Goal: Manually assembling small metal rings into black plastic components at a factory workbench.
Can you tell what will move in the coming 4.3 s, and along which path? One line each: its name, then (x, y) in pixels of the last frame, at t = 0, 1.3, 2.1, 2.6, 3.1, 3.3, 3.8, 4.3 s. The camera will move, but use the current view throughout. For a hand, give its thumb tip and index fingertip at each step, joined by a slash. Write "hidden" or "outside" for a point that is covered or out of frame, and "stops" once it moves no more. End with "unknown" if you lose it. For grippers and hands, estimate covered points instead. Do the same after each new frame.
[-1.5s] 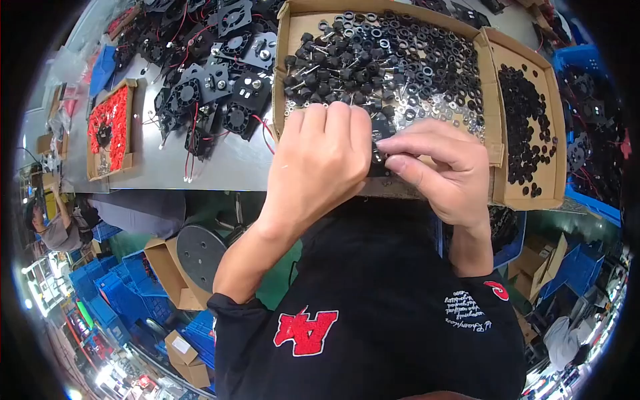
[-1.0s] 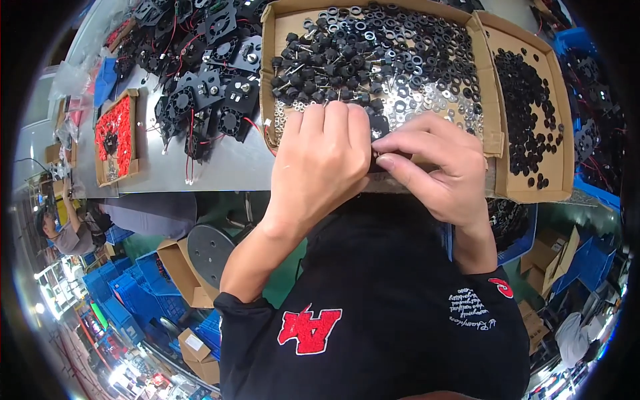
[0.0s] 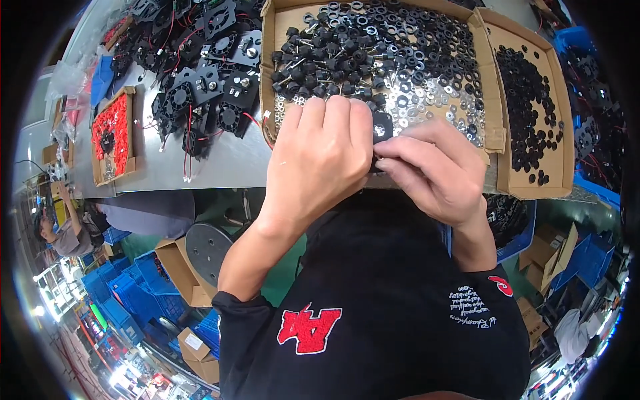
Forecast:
right hand: (389, 157)/(387, 141) (395, 163)/(385, 145) (398, 160)/(391, 143) (395, 159)/(392, 140) (383, 169)/(393, 143) (380, 172)/(390, 139) (383, 170)/(406, 113) (376, 166)/(406, 105)

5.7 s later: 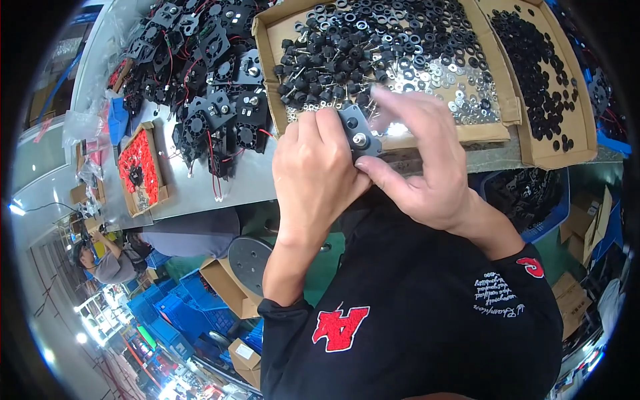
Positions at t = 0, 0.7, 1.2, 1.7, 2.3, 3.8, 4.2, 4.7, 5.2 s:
black fan bracket with knob: (356, 133) (366, 138) (363, 141) (347, 151) (348, 152) hidden hidden hidden hidden
black fan bracket with red wire: hidden hidden hidden hidden hidden hidden (595, 110) (557, 45) (360, 140)
left hand: (356, 150)/(334, 130) (365, 149)/(342, 124) (364, 150)/(346, 125) (377, 144)/(345, 121) (381, 137)/(350, 124) (247, 132)/(216, 135) (251, 127)/(228, 127) (378, 166)/(373, 160) (406, 148)/(345, 93)
right hand: (377, 160)/(371, 98) (380, 153)/(372, 131) (378, 169)/(371, 137) (382, 170)/(390, 119) (387, 173)/(371, 135) (595, 87)/(602, 86) (596, 85)/(604, 89) (592, 77)/(586, 62) (397, 195)/(401, 179)

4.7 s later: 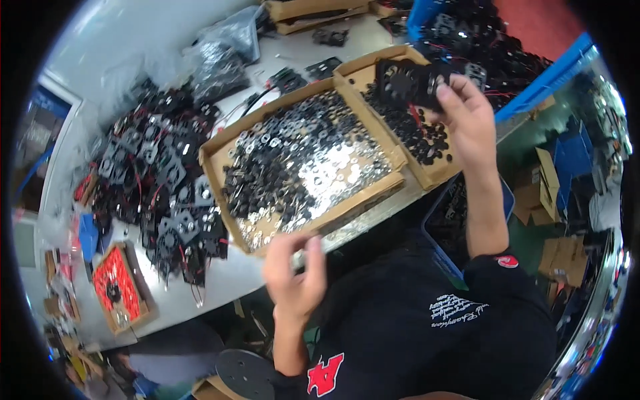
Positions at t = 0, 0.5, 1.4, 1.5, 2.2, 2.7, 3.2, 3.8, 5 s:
black fan bracket with red wire: (412, 85) (294, 225) (282, 222) (286, 228) (280, 268) (277, 265) (268, 236) (278, 230) (292, 239)
left hand: (313, 240)/(308, 236) (326, 218)/(276, 194) (274, 214)/(263, 207) (270, 223)/(260, 215) (268, 271)/(250, 258) (282, 278)/(266, 246) (289, 229)/(280, 226) (303, 223)/(290, 206) (317, 221)/(308, 217)
right hand: (446, 86)/(439, 77) (335, 256)/(330, 241) (436, 108)/(440, 102) (432, 109)/(436, 102) (293, 187)/(290, 162) (293, 169)/(291, 169) (406, 114)/(408, 112) (407, 113)/(413, 115) (332, 217)/(328, 212)

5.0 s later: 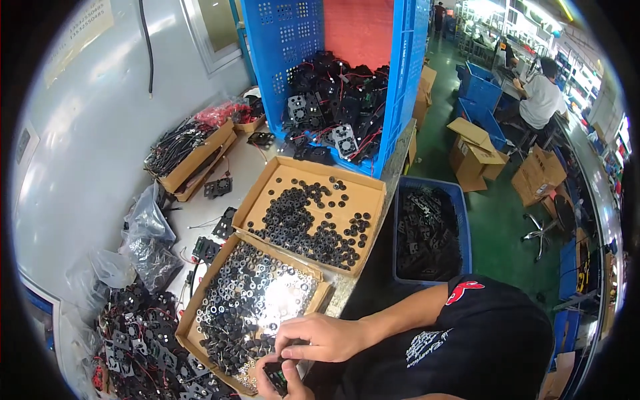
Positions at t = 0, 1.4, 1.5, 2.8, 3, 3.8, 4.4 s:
black fan bracket with red wire: (277, 377) (281, 375) (281, 376) (292, 369) (294, 366) (297, 368) (291, 362)
black knob screw: hidden hidden hidden (285, 360) (288, 357) (302, 370) (295, 363)
left hand: (286, 357)/(280, 356) (292, 359)/(284, 347) (291, 360)/(283, 348) (306, 369)/(286, 349) (300, 361)/(281, 355) (301, 360)/(273, 360) (293, 364)/(264, 357)
right hand: (288, 355)/(286, 350) (298, 358)/(279, 349) (301, 359)/(275, 352) (295, 360)/(277, 354) (297, 359)/(282, 351) (294, 329)/(275, 321) (270, 280)/(274, 275)

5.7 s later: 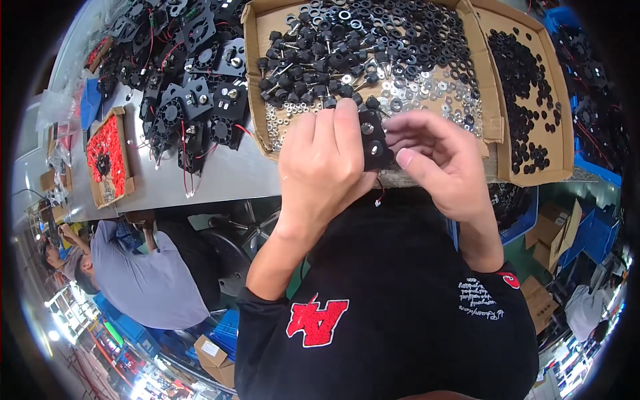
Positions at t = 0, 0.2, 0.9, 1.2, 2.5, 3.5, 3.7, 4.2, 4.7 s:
black fan bracket with red wire: (370, 143) (368, 141) (333, 148) (340, 167) (361, 159) (375, 156) (382, 163) (367, 179) (309, 193)
black knob screw: (375, 151) (372, 149) (342, 156) (347, 178) (367, 166) (379, 163) (387, 168) (375, 190) (313, 203)
small silver washer: hidden hidden hidden hidden (407, 147) (379, 162) (387, 168) (375, 189) (313, 202)
left hand: (356, 147)/(349, 103) (349, 146)/(345, 99) (346, 150)/(313, 103) (347, 156)/(319, 117) (347, 145)/(334, 118) (351, 144)/(344, 124) (380, 168)/(348, 127) (353, 173)/(337, 143) (322, 181)/(285, 155)
right hand: (402, 158)/(390, 124) (390, 151)/(382, 125) (358, 150)/(351, 124) (374, 166)/(369, 151) (409, 147)/(400, 136) (400, 168)/(397, 141) (395, 164)/(394, 144) (379, 182)/(374, 155) (302, 120)/(302, 111)

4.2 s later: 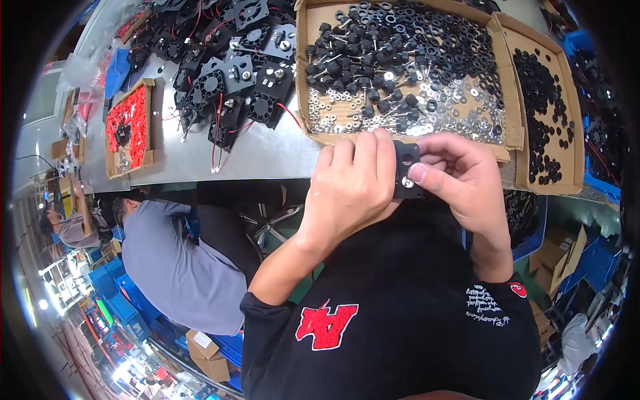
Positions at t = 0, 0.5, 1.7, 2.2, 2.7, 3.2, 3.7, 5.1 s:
black fan bracket with red wire: (403, 171) (344, 179) (414, 144) (417, 143) (418, 142) (418, 145) (418, 146) (402, 139)
black knob screw: (408, 183) (347, 189) hidden hidden hidden hidden (424, 157) (409, 145)
small silver washer: (408, 182) (347, 188) hidden hidden hidden hidden (423, 153) (409, 144)
left hand: (388, 165)/(378, 134) (357, 170)/(326, 139) (395, 161)/(391, 117) (397, 144)/(391, 121) (396, 139)/(390, 118) (396, 142)/(391, 124) (397, 152)/(391, 123) (395, 157)/(381, 133)
right hand: (416, 173)/(412, 149) (346, 109)/(347, 101) (439, 157)/(431, 142) (439, 153)/(432, 144) (436, 154)/(435, 139) (437, 159)/(434, 144) (437, 176)/(447, 148) (423, 160)/(462, 105)

